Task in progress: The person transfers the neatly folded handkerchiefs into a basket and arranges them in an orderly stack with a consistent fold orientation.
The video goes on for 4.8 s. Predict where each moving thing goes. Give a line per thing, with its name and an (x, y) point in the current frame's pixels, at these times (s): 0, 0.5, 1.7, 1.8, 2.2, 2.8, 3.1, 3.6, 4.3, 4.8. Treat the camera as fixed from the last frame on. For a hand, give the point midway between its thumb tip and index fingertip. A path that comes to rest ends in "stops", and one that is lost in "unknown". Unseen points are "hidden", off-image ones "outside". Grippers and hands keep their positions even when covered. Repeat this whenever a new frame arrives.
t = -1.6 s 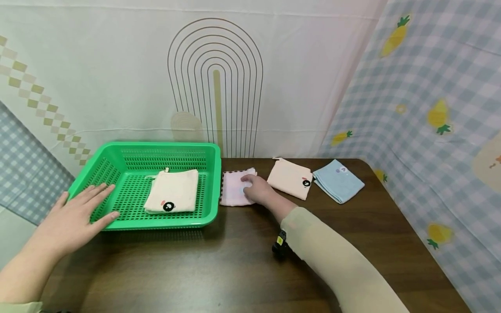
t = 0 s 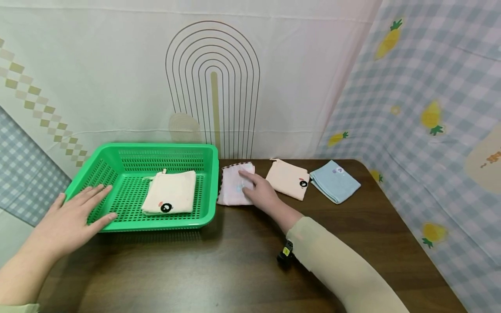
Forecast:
pink handkerchief with dark dashed trim: (236, 184) (241, 181) (253, 169) (253, 168) (253, 164) (248, 159) (244, 159) (233, 165) (218, 172) (208, 174)
right hand: (243, 179) (246, 175) (258, 163) (259, 163) (260, 158) (256, 154) (251, 155) (241, 159) (226, 166) (215, 168)

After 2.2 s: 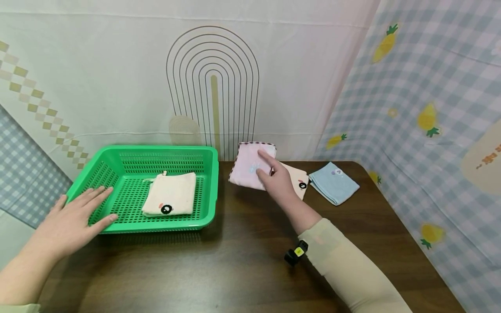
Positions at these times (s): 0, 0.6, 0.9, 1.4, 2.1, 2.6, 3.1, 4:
pink handkerchief with dark dashed trim: (253, 166) (248, 161) (243, 161) (233, 167) (218, 173) (208, 176) (197, 177) (180, 180)
right hand: (260, 160) (256, 155) (251, 156) (241, 161) (226, 167) (215, 169) (204, 171) (185, 173)

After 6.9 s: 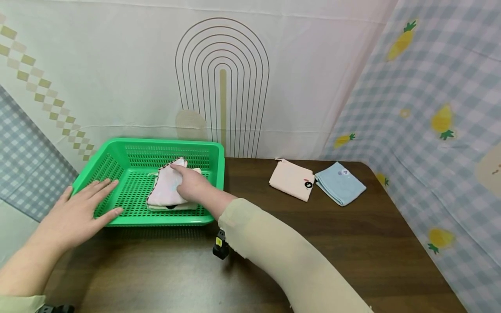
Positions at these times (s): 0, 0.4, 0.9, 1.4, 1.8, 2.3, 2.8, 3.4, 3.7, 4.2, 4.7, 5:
right hand: (178, 175) (181, 179) (183, 180) (183, 177) (181, 174) (176, 169) (174, 173) (178, 175) (182, 175) (197, 176) unknown

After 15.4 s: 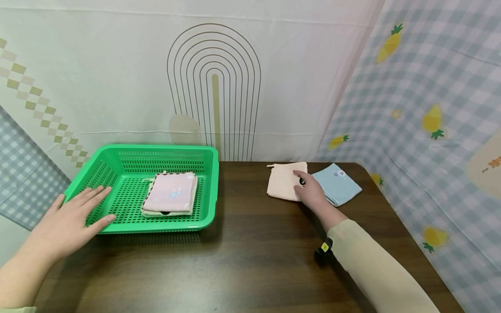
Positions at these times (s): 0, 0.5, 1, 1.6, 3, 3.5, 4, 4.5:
peach handkerchief with black round patch: (287, 182) (287, 181) (285, 180) (281, 181) (270, 178) (262, 175) (255, 171) (250, 168)
right hand: (296, 177) (297, 176) (295, 176) (292, 177) (282, 174) (275, 171) (268, 167) (264, 165)

